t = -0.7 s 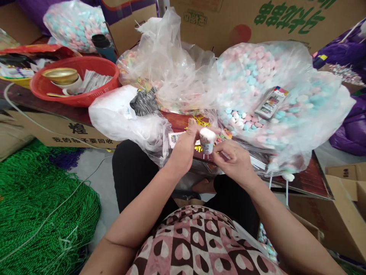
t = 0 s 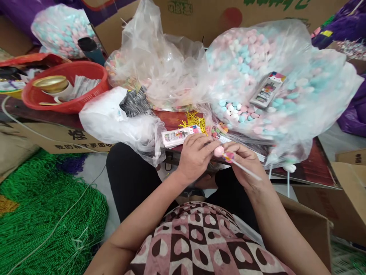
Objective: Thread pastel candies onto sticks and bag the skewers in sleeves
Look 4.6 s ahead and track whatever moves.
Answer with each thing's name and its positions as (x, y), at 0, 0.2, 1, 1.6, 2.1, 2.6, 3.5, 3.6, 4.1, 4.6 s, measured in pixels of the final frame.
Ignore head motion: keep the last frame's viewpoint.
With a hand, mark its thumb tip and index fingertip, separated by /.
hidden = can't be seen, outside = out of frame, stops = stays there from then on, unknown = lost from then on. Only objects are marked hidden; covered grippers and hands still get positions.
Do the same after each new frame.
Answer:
wrapped pastel candy skewer: (224, 154) (239, 173) hidden hidden hidden hidden hidden hidden hidden hidden
clear printed candy sleeve: hidden hidden (187, 133) (222, 159) (223, 156) (222, 158) (222, 156) (223, 157) (225, 157) (225, 136)
left hand: (216, 150)/(221, 144) (243, 184)/(239, 172) (186, 127)/(185, 128) (225, 158)/(226, 156) (222, 158)/(219, 157) (219, 156)/(214, 163) (217, 149)/(211, 158) (218, 149)/(213, 156) (216, 148)/(209, 157) (218, 136)/(213, 151)
right hand: (227, 153)/(228, 156) (246, 164)/(243, 165) (279, 228)/(277, 226) (223, 149)/(221, 150) (238, 148)/(234, 146) (229, 156)/(230, 146) (232, 154)/(230, 158) (235, 152)/(234, 160) (240, 152)/(236, 168) (289, 181)/(283, 186)

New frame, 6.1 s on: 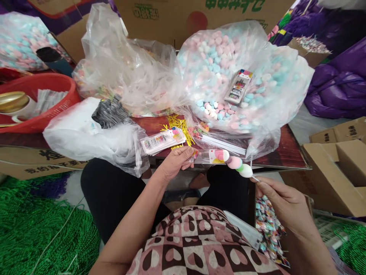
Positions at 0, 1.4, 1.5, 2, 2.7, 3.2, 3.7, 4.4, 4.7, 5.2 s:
white, green and pink candy skewer: (236, 163) (235, 150) (232, 149) (224, 138) (208, 146) (206, 145) (205, 145) (205, 146) (204, 145) (202, 145)
clear printed candy sleeve: (202, 157) hidden hidden (198, 136) (193, 154) (194, 154) (194, 153) (195, 156) stops
white candy piece: hidden (209, 106) (208, 107) (207, 117) (199, 134) (199, 136) (198, 136) (198, 135) stops
left hand: (194, 148)/(198, 155) (212, 117)/(214, 112) (210, 116)/(214, 113) (206, 116)/(205, 116) (198, 133)/(202, 128) (197, 134)/(201, 130) (197, 132)/(198, 130) (196, 131)/(199, 129) (200, 135)/(199, 131) (197, 133)/(199, 130)
right hand: (257, 183)/(252, 182) (248, 173)/(240, 171) (248, 172)/(239, 170) (238, 164)/(231, 161) (225, 168)/(219, 165) (222, 168)/(217, 164) (220, 169)/(214, 165) (219, 169)/(214, 167) (219, 168)/(212, 167) (213, 170)/(207, 168)

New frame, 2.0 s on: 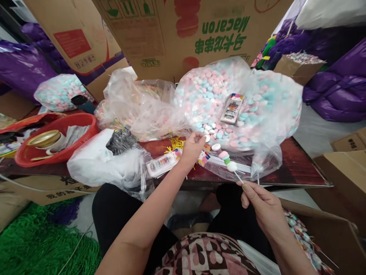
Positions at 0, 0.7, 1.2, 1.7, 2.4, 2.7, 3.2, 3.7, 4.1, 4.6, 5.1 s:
white, green and pink candy skewer: (225, 157) (209, 166) (206, 165) (205, 166) (205, 167) (203, 166) (201, 167) (205, 161) (194, 153) (195, 147) (202, 141)
clear printed candy sleeve: (200, 157) (196, 176) (197, 175) (197, 174) (198, 177) (199, 177) (199, 180) (195, 177) (193, 177) (201, 177) (207, 178)
white candy piece: (206, 138) (200, 155) (200, 156) (199, 157) (199, 156) (197, 156) (196, 156) (196, 152) (187, 138) (185, 136) (196, 128)
left hand: (205, 137)/(204, 137) (198, 155)/(202, 149) (198, 155)/(201, 150) (198, 153)/(199, 151) (197, 153)/(200, 150) (201, 156)/(200, 152) (197, 155)/(199, 151) (195, 154)/(196, 148) (187, 155)/(187, 151) (198, 168)/(196, 173) (203, 171)/(200, 180)
right hand: (242, 185)/(236, 181) (228, 190)/(223, 186) (226, 190)/(221, 185) (224, 191)/(219, 186) (223, 191)/(218, 188) (221, 191)/(215, 189) (216, 193)/(210, 190) (222, 183)/(217, 179) (202, 179)/(200, 177) (209, 166)/(207, 167) (213, 166)/(210, 163)

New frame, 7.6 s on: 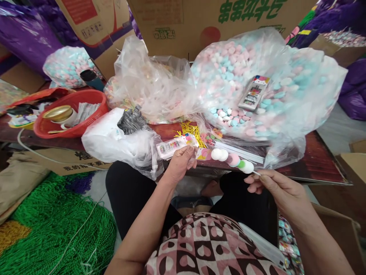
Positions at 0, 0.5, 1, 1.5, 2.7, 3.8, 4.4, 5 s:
white, green and pink candy skewer: (233, 160) (232, 161) (218, 171) (212, 158) (207, 153) (203, 151) (203, 145) (197, 149)
clear printed candy sleeve: (198, 154) (201, 157) (204, 166) (196, 143) (188, 130) (191, 139) (199, 139) (193, 143)
left hand: (195, 146)/(197, 154) (197, 149)/(199, 156) (208, 156)/(212, 160) (204, 138)/(209, 136) (206, 138)/(209, 140) (200, 140)/(201, 137) (222, 157)/(226, 160) (207, 144)/(208, 145)
right hand: (259, 175)/(251, 178) (262, 176)/(258, 172) (244, 180)/(242, 178) (226, 176)/(223, 175) (220, 175)/(215, 170) (215, 171)/(211, 172) (216, 168)/(213, 176) (209, 170)/(205, 170)

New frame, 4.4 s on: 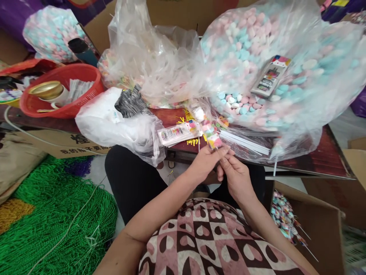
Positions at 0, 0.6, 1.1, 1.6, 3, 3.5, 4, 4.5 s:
white, green and pink candy skewer: (209, 132) (202, 136) (215, 126) (215, 126) (243, 143) (246, 144) (229, 128) (196, 111)
clear printed candy sleeve: (205, 126) (198, 130) (213, 122) (213, 122) (247, 140) (251, 140) (231, 126) (196, 109)
left hand: (230, 146)/(232, 150) (216, 131)/(216, 132) (222, 142)/(218, 153) (219, 137)/(216, 147) (237, 155)/(231, 167) (231, 142)/(234, 155) (224, 140)/(225, 152) (206, 126)/(210, 133)
right hand: (221, 157)/(217, 165) (214, 159)/(209, 159) (228, 154)/(223, 149) (225, 154)/(221, 143) (232, 145)/(226, 135) (246, 140)/(236, 133) (233, 132)/(227, 119) (205, 156)/(202, 151)

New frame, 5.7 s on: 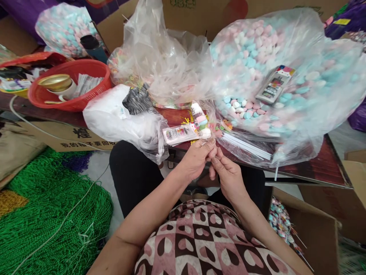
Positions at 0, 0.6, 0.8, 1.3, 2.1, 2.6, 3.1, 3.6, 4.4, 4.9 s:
white, green and pink candy skewer: (201, 121) (204, 120) (204, 120) (235, 141) (234, 141) (180, 119) (183, 118) (191, 114) (204, 121) (205, 122)
clear printed candy sleeve: (200, 118) (203, 117) (203, 117) (236, 138) (237, 139) (180, 116) (183, 115) (190, 112) (205, 118) (206, 119)
gold twist tie: hidden hidden hidden hidden hidden hidden (213, 129) (210, 133) (210, 134) (205, 136)
left hand: (221, 138)/(224, 137) (211, 132)/(225, 138) (215, 136)/(226, 137) (237, 161)/(229, 174) (220, 151)/(217, 159) (187, 125)/(190, 135) (189, 126)/(192, 134) (197, 121)/(203, 127) (202, 133)/(201, 143) (205, 133)/(206, 140)
right hand: (211, 158)/(206, 162) (214, 156)/(209, 159) (211, 159)/(205, 161) (241, 151)/(231, 140) (229, 145)/(230, 141) (208, 131)/(208, 131) (215, 126)/(216, 132) (209, 133)/(213, 138) (211, 139)/(207, 132) (212, 138)/(208, 139)

